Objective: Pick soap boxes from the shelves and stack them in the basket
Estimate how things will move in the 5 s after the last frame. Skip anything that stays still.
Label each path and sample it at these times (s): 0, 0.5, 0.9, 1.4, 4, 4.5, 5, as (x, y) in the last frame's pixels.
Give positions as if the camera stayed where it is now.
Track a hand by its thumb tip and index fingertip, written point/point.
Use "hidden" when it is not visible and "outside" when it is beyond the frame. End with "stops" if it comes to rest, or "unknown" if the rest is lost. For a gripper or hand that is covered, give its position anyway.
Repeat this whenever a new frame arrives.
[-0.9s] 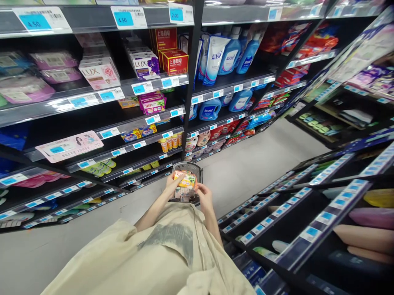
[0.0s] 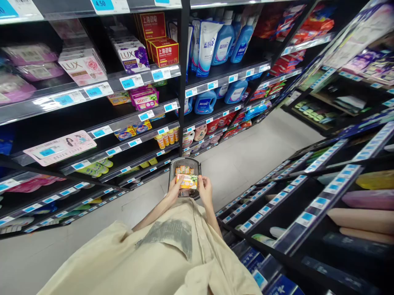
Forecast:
orange and white soap box: (187, 181) (191, 181) (192, 181) (190, 181) (207, 195) (202, 187) (189, 175)
left hand: (185, 175)/(185, 177) (182, 173)/(182, 178) (181, 171)/(184, 178) (180, 172)/(176, 181) (203, 208)/(206, 204) (203, 198)/(202, 182) (176, 168)/(176, 164)

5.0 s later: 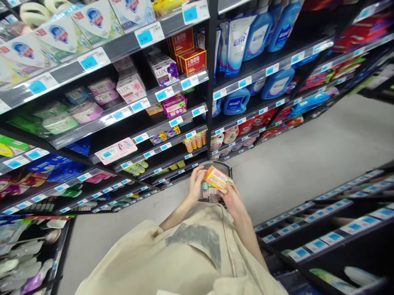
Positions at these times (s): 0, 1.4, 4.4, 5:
orange and white soap box: (219, 179) hidden (153, 109) hidden

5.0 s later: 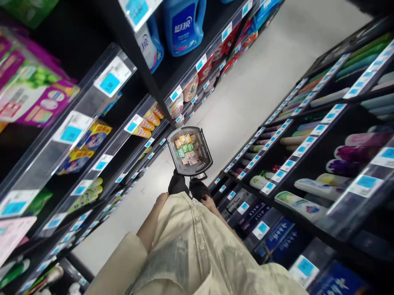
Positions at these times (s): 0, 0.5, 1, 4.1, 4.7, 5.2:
orange and white soap box: (178, 143) (178, 143) (178, 143) (176, 204) (172, 221) (171, 218)
left hand: (173, 200)/(170, 198) (176, 155)/(178, 154) (179, 153)/(179, 144) (161, 257)/(159, 242) outside/(152, 271) outside/(149, 266)
right hand: (200, 200)/(201, 199) (183, 190)/(198, 193) (196, 185)/(202, 185) (163, 252)/(166, 229) (158, 277)/(159, 260) (159, 271)/(160, 252)

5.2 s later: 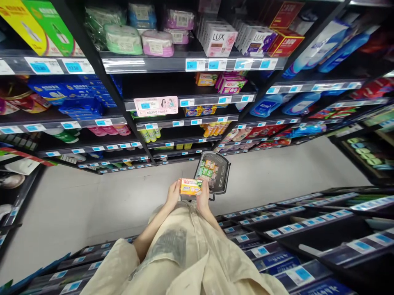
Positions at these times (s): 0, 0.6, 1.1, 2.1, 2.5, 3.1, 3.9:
orange and white soap box: (191, 187) (194, 185) (193, 185) (186, 189) (188, 191) (190, 186) (201, 200)
left hand: (181, 179)/(186, 183) (184, 177)/(187, 176) (182, 175)/(184, 179) (174, 179)/(175, 184) (176, 180)/(177, 183) (183, 180)/(181, 176) (197, 203)/(203, 193)
right hand: (204, 180)/(199, 180) (208, 180)/(201, 179) (207, 178)/(200, 173) (199, 181)/(194, 183) (200, 183)/(197, 185) (201, 181)/(197, 180) (198, 185)/(190, 186)

